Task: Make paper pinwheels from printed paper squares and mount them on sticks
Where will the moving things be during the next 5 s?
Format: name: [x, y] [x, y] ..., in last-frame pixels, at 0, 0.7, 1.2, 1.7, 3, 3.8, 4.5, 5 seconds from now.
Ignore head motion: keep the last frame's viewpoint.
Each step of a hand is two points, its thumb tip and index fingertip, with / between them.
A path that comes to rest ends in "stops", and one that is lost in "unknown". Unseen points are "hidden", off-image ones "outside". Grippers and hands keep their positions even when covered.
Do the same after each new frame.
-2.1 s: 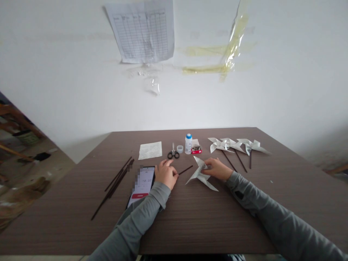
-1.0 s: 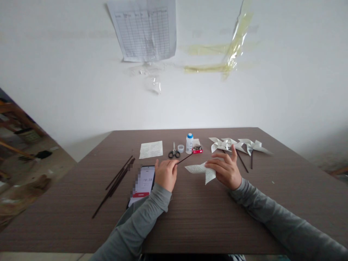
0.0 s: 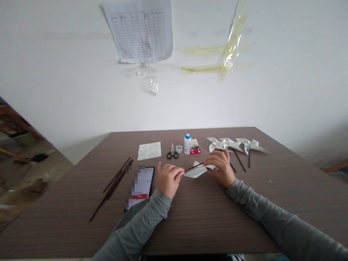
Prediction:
paper pinwheel head: [200, 170] [203, 167] [205, 163] [200, 168] stops
dark brown stick: [192, 167] [194, 167] [192, 167] [183, 174] [185, 176] [186, 176] [185, 176] [188, 181]
left hand: [179, 171]/[184, 172] [179, 170]/[185, 172] [177, 170]/[183, 170] [178, 174]/[181, 175] [179, 176]/[179, 177] [179, 176]/[180, 177] [180, 178]/[182, 178] [184, 185]/[184, 175]
right hand: [206, 164]/[202, 166] [206, 162]/[203, 163] [203, 162]/[204, 163] [200, 167]/[203, 167] [199, 172]/[200, 170] [200, 171]/[197, 168] [198, 172]/[197, 171] [197, 171]/[199, 170]

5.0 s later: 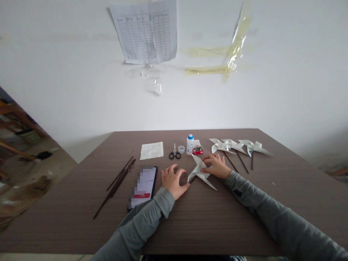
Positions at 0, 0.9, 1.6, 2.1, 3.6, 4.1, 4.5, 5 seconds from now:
paper pinwheel head: [201, 170] [199, 164] [211, 155] [220, 148] [231, 146] stops
dark brown stick: [191, 181] [196, 191] [218, 180] [231, 165] [246, 166] stops
left hand: [187, 185]/[186, 175] [193, 188]/[188, 168] [182, 180]/[180, 166] [182, 181]/[179, 167] [183, 184]/[183, 172] [160, 156]/[159, 153] [162, 158]/[158, 156] [156, 156]/[154, 157]
right hand: [199, 171]/[201, 171] [202, 180]/[195, 182] [215, 172]/[211, 173] [229, 161]/[224, 161] [195, 177]/[189, 169] stops

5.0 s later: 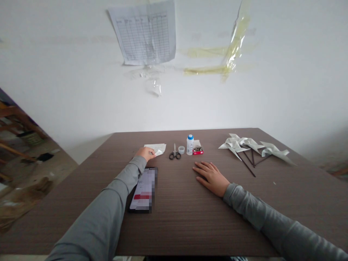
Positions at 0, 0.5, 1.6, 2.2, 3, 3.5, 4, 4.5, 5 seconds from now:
printed paper square: [156, 149] [157, 145] [191, 179] [192, 177] [191, 178] [191, 173] stops
left hand: [157, 157]/[155, 158] [155, 148]/[156, 152] [186, 189]/[191, 178] [184, 191]/[185, 175] [183, 187]/[183, 179] [184, 184]/[183, 182] [180, 178]/[185, 174] [183, 178]/[186, 177] [181, 176]/[185, 177]
right hand: [195, 178]/[190, 169] [196, 178]/[190, 170] [198, 186]/[188, 178] [204, 179]/[199, 173] [201, 189]/[195, 180] [204, 174]/[202, 180] [204, 173]/[198, 173] [201, 176]/[196, 175] [200, 174]/[195, 171]

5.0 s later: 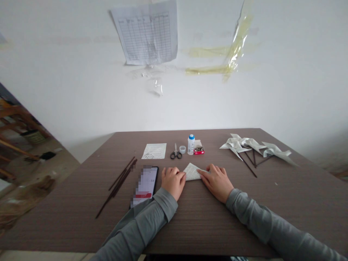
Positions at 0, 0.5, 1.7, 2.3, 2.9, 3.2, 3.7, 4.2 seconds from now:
left hand: [182, 176]/[186, 177] [182, 177]/[185, 175] [189, 176]/[193, 167] [188, 177]/[192, 167] [189, 176]/[192, 168] [192, 178]/[193, 170] [185, 182]/[188, 173] [175, 182]/[182, 175]
right hand: [201, 175]/[195, 171] [202, 175]/[195, 170] [196, 176]/[196, 172] [211, 176]/[205, 164] [213, 171]/[202, 166] [199, 176]/[194, 170] stops

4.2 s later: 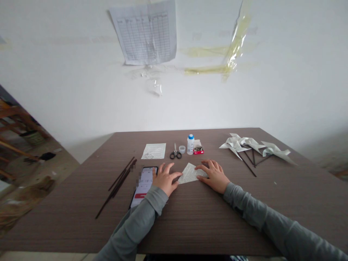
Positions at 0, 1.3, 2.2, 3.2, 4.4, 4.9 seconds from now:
printed paper square: [191, 173] [191, 173] [191, 174] [195, 174] [195, 181] [194, 178]
left hand: [175, 182]/[182, 175] [185, 182]/[185, 174] [167, 180]/[175, 171] [183, 183]/[185, 172] [181, 181]/[184, 173] [181, 182]/[187, 174]
right hand: [197, 176]/[193, 169] [197, 179]/[194, 171] [211, 178]/[201, 173] [205, 175]/[201, 170] [203, 181]/[199, 181] [202, 180]/[193, 179]

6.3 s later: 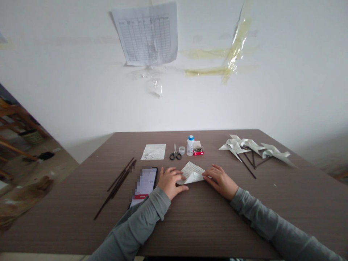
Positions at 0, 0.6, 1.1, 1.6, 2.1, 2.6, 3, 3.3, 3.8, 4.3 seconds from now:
left hand: [185, 188]/[186, 181] [181, 177]/[183, 181] [182, 177]/[187, 176] [181, 178]/[185, 176] [181, 177]/[184, 176] [182, 176]/[184, 177] [183, 177]/[189, 171] [185, 177]/[189, 172] stops
right hand: [204, 176]/[200, 180] [203, 171]/[204, 177] [201, 178]/[198, 177] [203, 177]/[197, 176] [203, 175]/[196, 176] [203, 176]/[197, 176] [203, 176]/[196, 177] [201, 176]/[197, 178] [195, 177]/[198, 173] [209, 177]/[209, 171]

